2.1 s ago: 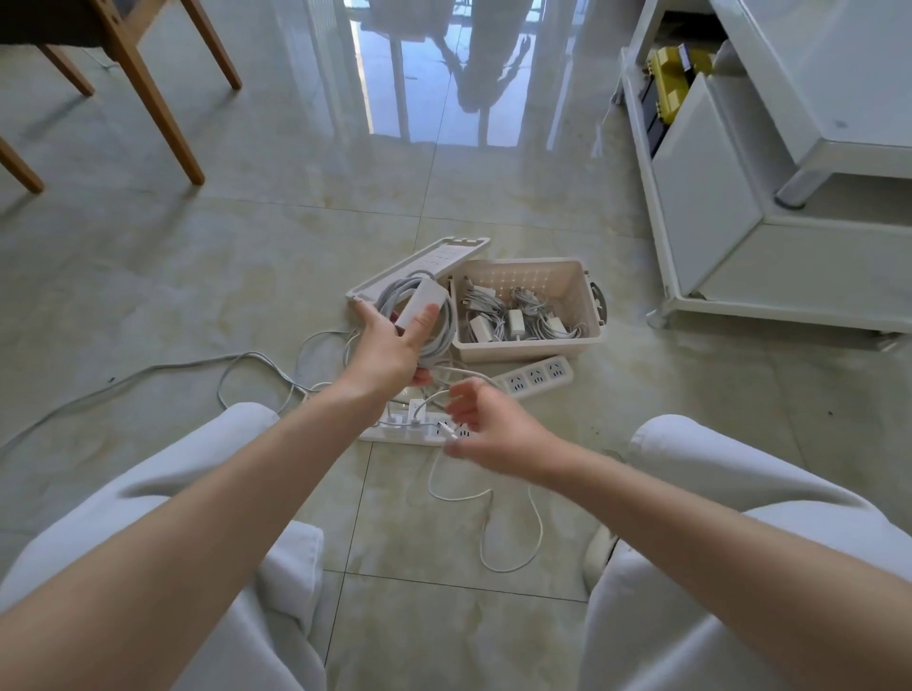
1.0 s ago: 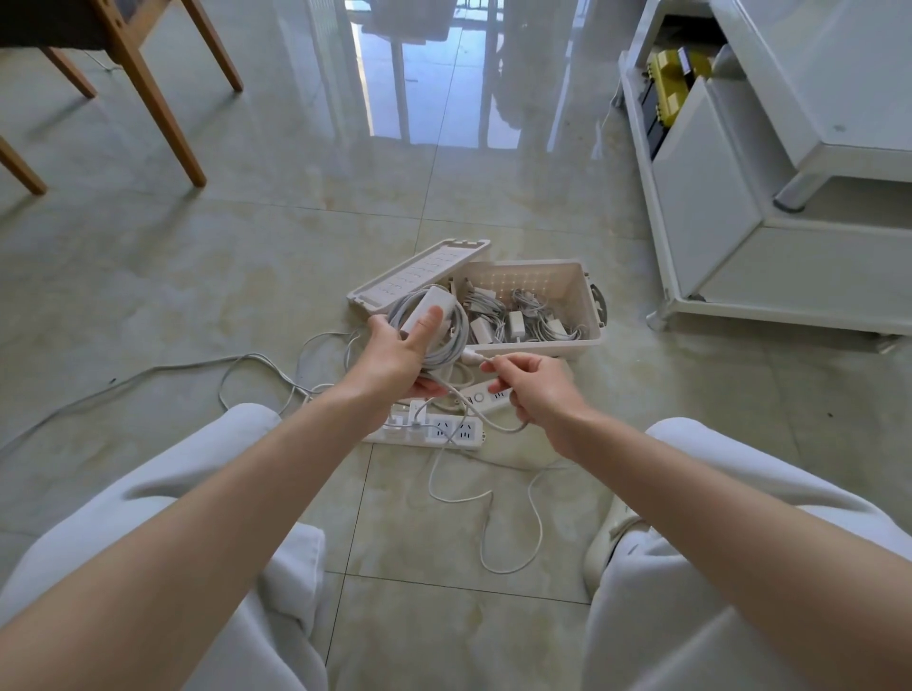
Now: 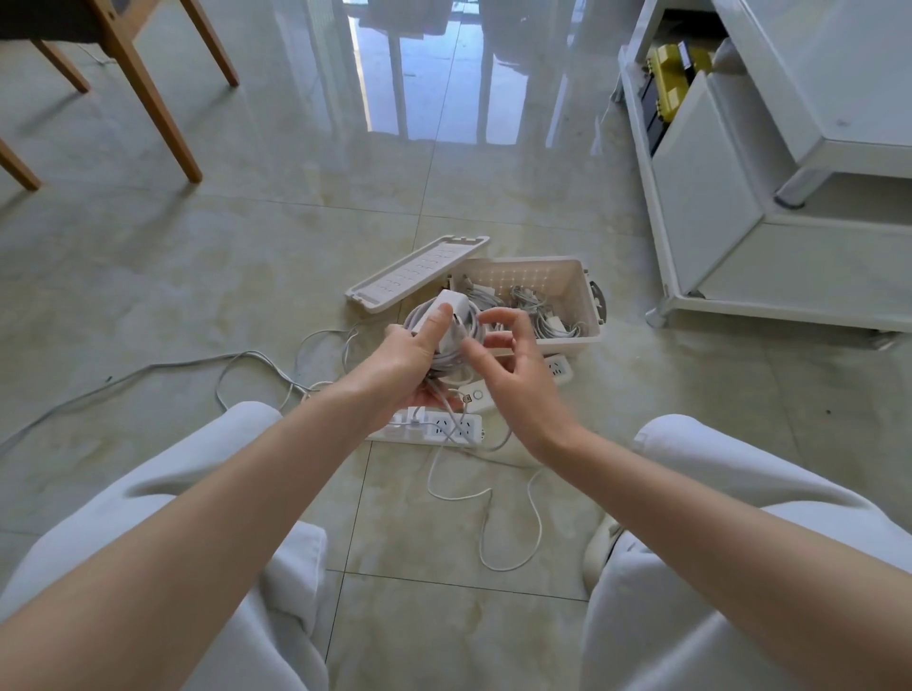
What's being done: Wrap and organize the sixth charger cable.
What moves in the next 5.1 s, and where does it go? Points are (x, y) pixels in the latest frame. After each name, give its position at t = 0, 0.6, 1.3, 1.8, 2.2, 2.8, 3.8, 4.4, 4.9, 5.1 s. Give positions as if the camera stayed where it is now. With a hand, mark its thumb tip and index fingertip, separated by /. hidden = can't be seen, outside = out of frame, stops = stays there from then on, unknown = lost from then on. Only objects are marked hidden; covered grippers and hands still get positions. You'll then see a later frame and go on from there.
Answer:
small white charger with coiled cable: (446, 328) (443, 360) (421, 346) (432, 330) (462, 332) (469, 315) (463, 371) (452, 369) (451, 359) (461, 351)
left hand: (454, 300)/(437, 336) (460, 343)/(410, 348) (420, 326)/(428, 358) (462, 340)/(464, 350) (493, 362)/(498, 361) (479, 307)/(505, 327) (491, 359)/(470, 377) (460, 352)/(441, 376) (461, 344)/(434, 366) (470, 339)/(440, 357)
right hand: (465, 333)/(471, 321) (481, 321)/(488, 332) (493, 335)/(492, 358) (517, 353)/(490, 359) (487, 359)/(484, 357) (491, 338)/(490, 316) (476, 354)/(485, 353) (493, 339)/(483, 342) (516, 327)/(515, 326) (551, 326)/(544, 327)

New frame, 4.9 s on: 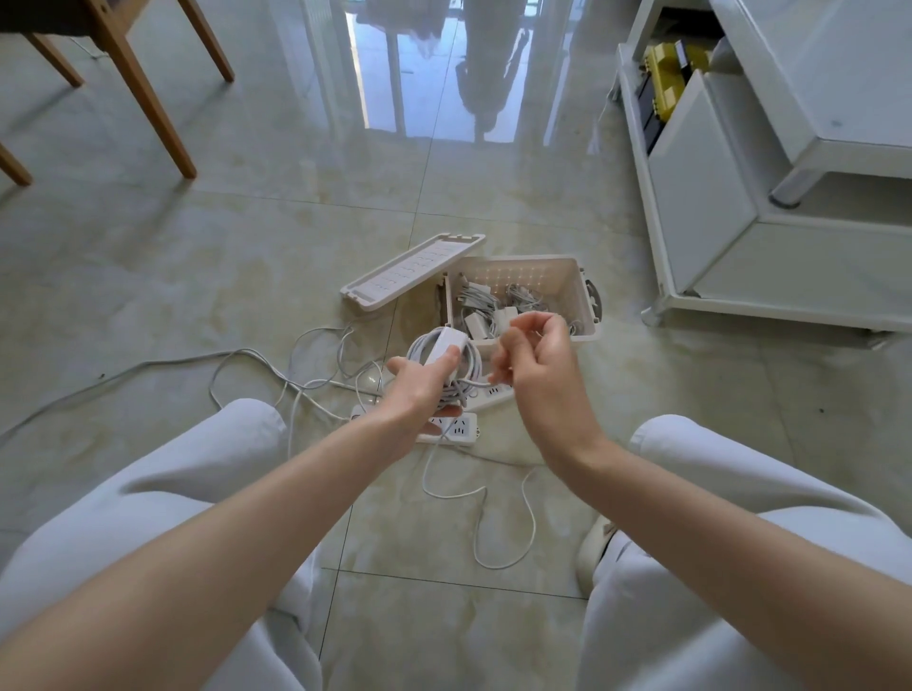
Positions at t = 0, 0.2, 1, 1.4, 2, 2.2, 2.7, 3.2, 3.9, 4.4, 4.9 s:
small white charger with coiled cable: (445, 358) (454, 349) (466, 333) (473, 336) (470, 350) (467, 353) (470, 360) (461, 364) (421, 359) (470, 373) (500, 328)
left hand: (454, 342)/(427, 364) (463, 337)/(434, 355) (464, 319)/(501, 350) (468, 320)/(507, 350) (484, 328)/(484, 359) (481, 334)/(482, 361) (484, 346)/(474, 371) (476, 349)/(452, 373) (435, 346)/(413, 367) (481, 365)/(458, 384) (524, 343)/(482, 334)
right hand: (509, 325)/(508, 324) (545, 324)/(537, 325) (494, 339)/(484, 331) (500, 364)/(505, 328) (492, 332)/(495, 315) (478, 343)/(481, 320) (492, 346)/(499, 331) (483, 357)/(480, 346) (499, 361)/(487, 341) (492, 369)/(494, 368) (548, 331)/(533, 347)

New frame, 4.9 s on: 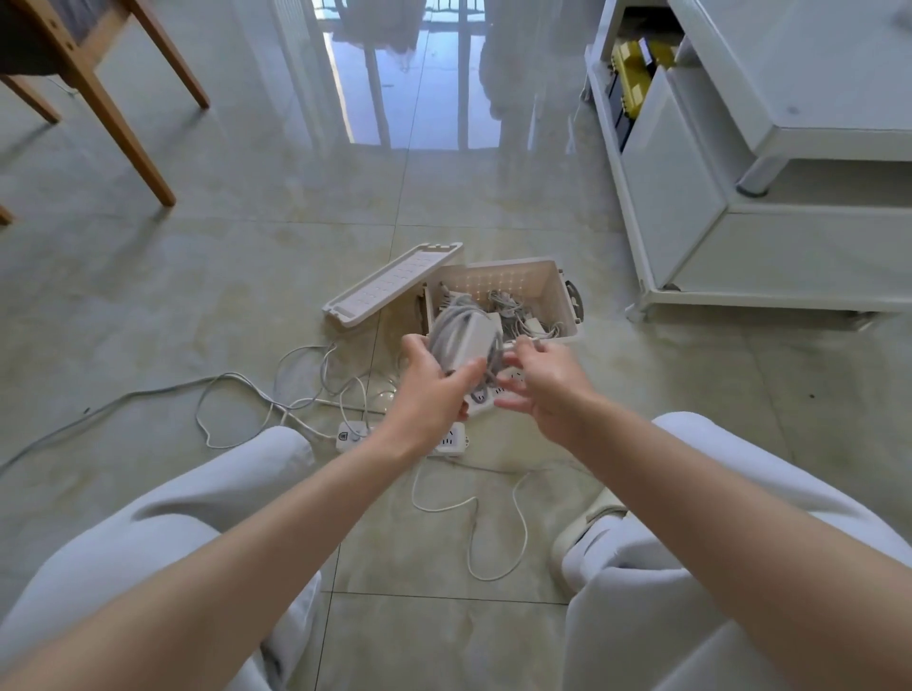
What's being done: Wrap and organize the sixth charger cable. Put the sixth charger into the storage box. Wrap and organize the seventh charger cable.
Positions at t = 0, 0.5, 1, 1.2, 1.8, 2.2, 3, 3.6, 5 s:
small white charger with coiled cable: (465, 339) (514, 328) (514, 331) (502, 312) (479, 293) (475, 299) (482, 296) stops
large square white charger with cable: hidden hidden hidden (395, 431) (395, 431) (395, 431) (390, 431) (423, 439) (416, 397)
left hand: (488, 353)/(447, 347) (508, 346)/(488, 327) (446, 355)/(458, 334) (433, 354)/(441, 340) (440, 365)/(439, 360) (443, 364)/(443, 360) (374, 437)/(372, 428) (397, 436)/(402, 423) (395, 423)/(401, 427)
right hand: (516, 339)/(501, 356) (496, 317)/(457, 334) (498, 328)/(507, 345) (484, 314)/(518, 317) (494, 299)/(497, 265) (473, 315)/(485, 282) (374, 432)/(400, 427) (404, 424)/(418, 424) (410, 384)/(421, 396)

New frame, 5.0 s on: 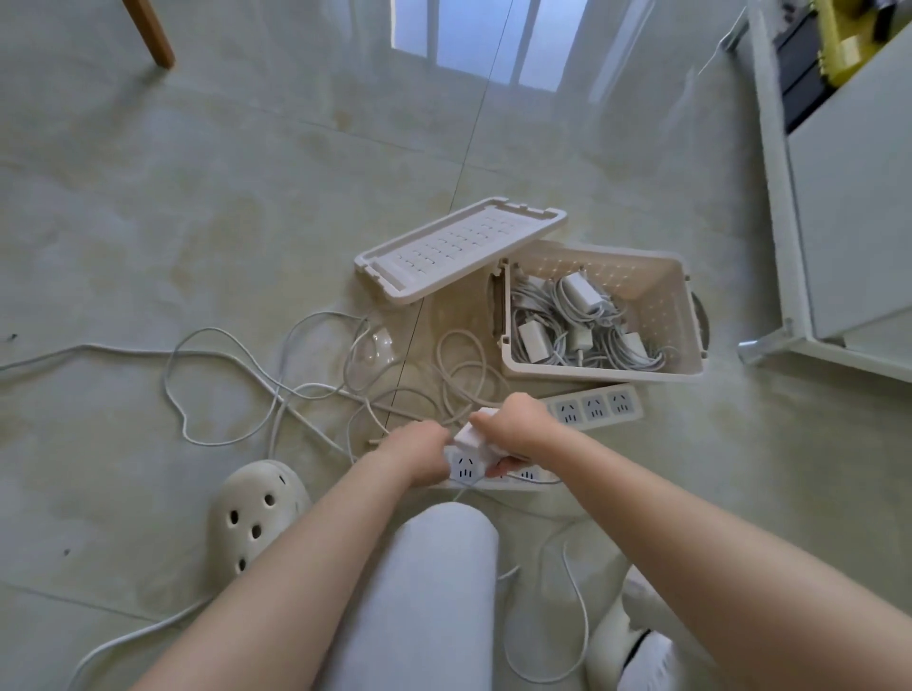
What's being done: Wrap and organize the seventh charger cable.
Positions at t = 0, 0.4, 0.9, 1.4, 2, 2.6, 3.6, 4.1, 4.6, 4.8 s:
large square white charger with cable: (480, 435) (554, 366) (627, 304) (568, 636) (522, 553) (573, 463) (620, 601) (545, 533) (575, 410) (627, 429)
left hand: (440, 458)/(445, 461) (564, 359)/(586, 374) (631, 264)/(666, 334) outside (564, 561)/(503, 562) (570, 385)/(527, 418) (803, 599)/outside (630, 485)/(515, 518) (611, 384)/(521, 387) (667, 346)/(580, 391)
right hand: (477, 416)/(491, 439) (550, 350)/(569, 359) (615, 520)/(627, 607) (647, 584)/(639, 571) (651, 532)/(652, 535) outside/(557, 668) (663, 564)/(707, 575) (708, 541)/(767, 586) (660, 624)/(595, 557) (617, 649)/(584, 602)

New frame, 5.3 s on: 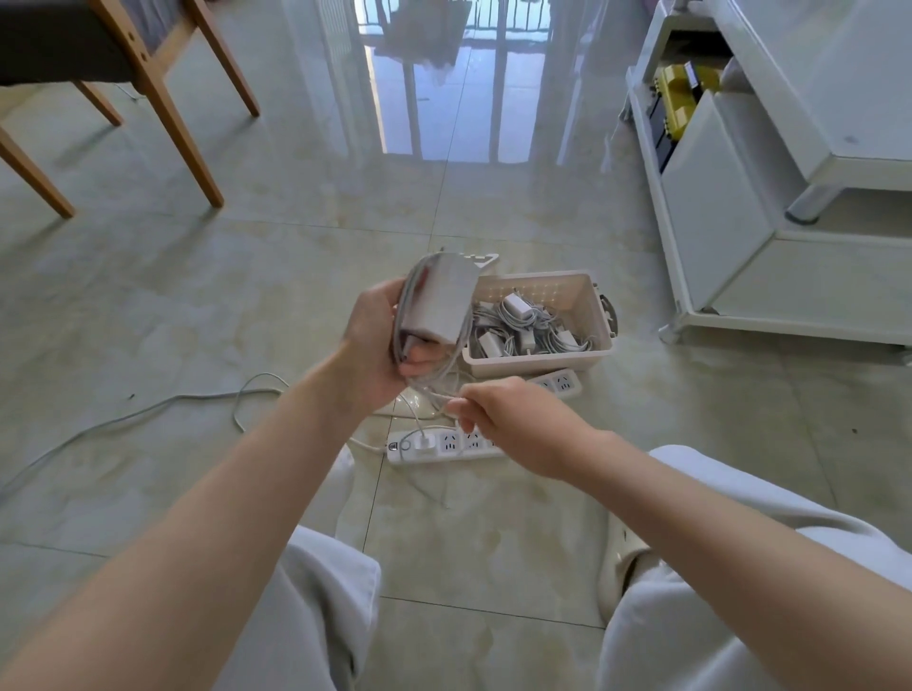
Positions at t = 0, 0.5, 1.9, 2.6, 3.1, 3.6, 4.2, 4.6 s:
large square white charger with cable: (437, 301) (417, 369) (424, 296) (438, 380) (429, 367) (409, 324) (421, 319) (430, 307)
left hand: (428, 279)/(461, 312) (451, 325)/(419, 358) (409, 283)/(441, 300) (451, 342)/(426, 396) (452, 359)/(433, 336) (414, 329)/(401, 300) (420, 290)/(429, 324) (461, 326)/(438, 314)
right hand: (447, 400)/(469, 425) (492, 341)/(505, 358) (426, 403)/(427, 440) (480, 359)/(476, 368) (468, 352)/(474, 358) (491, 360)/(472, 358) (459, 461)/(414, 418) (446, 440)/(431, 404)

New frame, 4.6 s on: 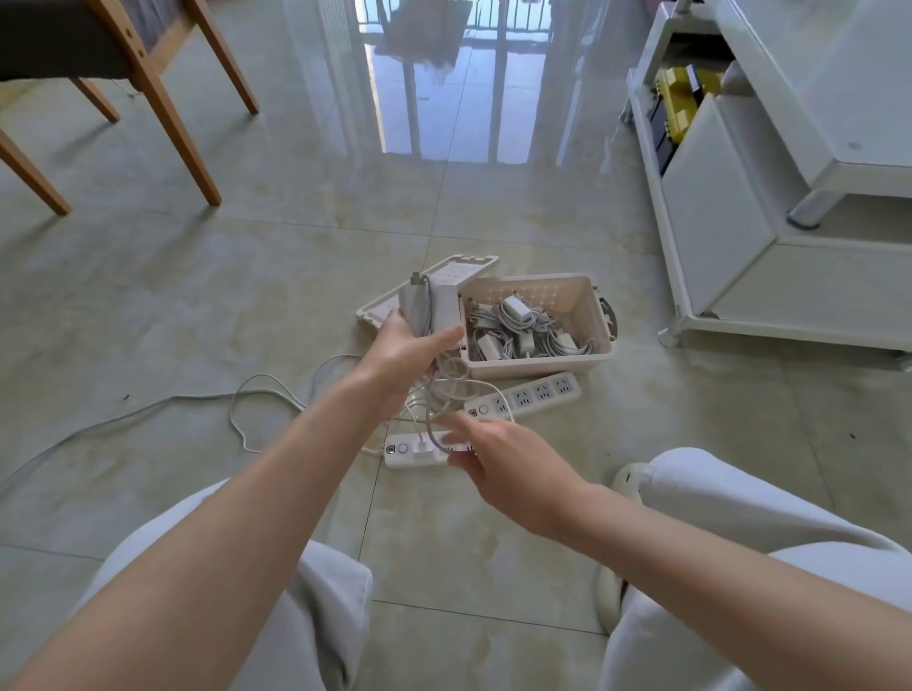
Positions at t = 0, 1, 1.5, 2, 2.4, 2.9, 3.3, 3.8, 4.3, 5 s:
large square white charger with cable: (429, 311) (458, 322) (451, 319) (467, 333) (438, 321) (455, 322) (443, 311) (476, 328) (459, 373) (479, 345)
left hand: (461, 330)/(438, 317) (487, 344)/(460, 311) (470, 336)/(440, 308) (478, 352)/(453, 320) (456, 336)/(429, 315) (478, 339)/(457, 322) (464, 314)/(458, 322) (502, 308)/(508, 325) (498, 374)/(498, 366) (509, 324)/(497, 320)
right hand: (445, 447)/(429, 410) (481, 348)/(498, 348) (536, 340)/(536, 331) (557, 351)/(549, 352) (526, 396)/(527, 415) (453, 402)/(478, 363) (468, 407)/(466, 403) (471, 419)/(478, 422) (525, 389)/(509, 390) (438, 420)/(447, 400)

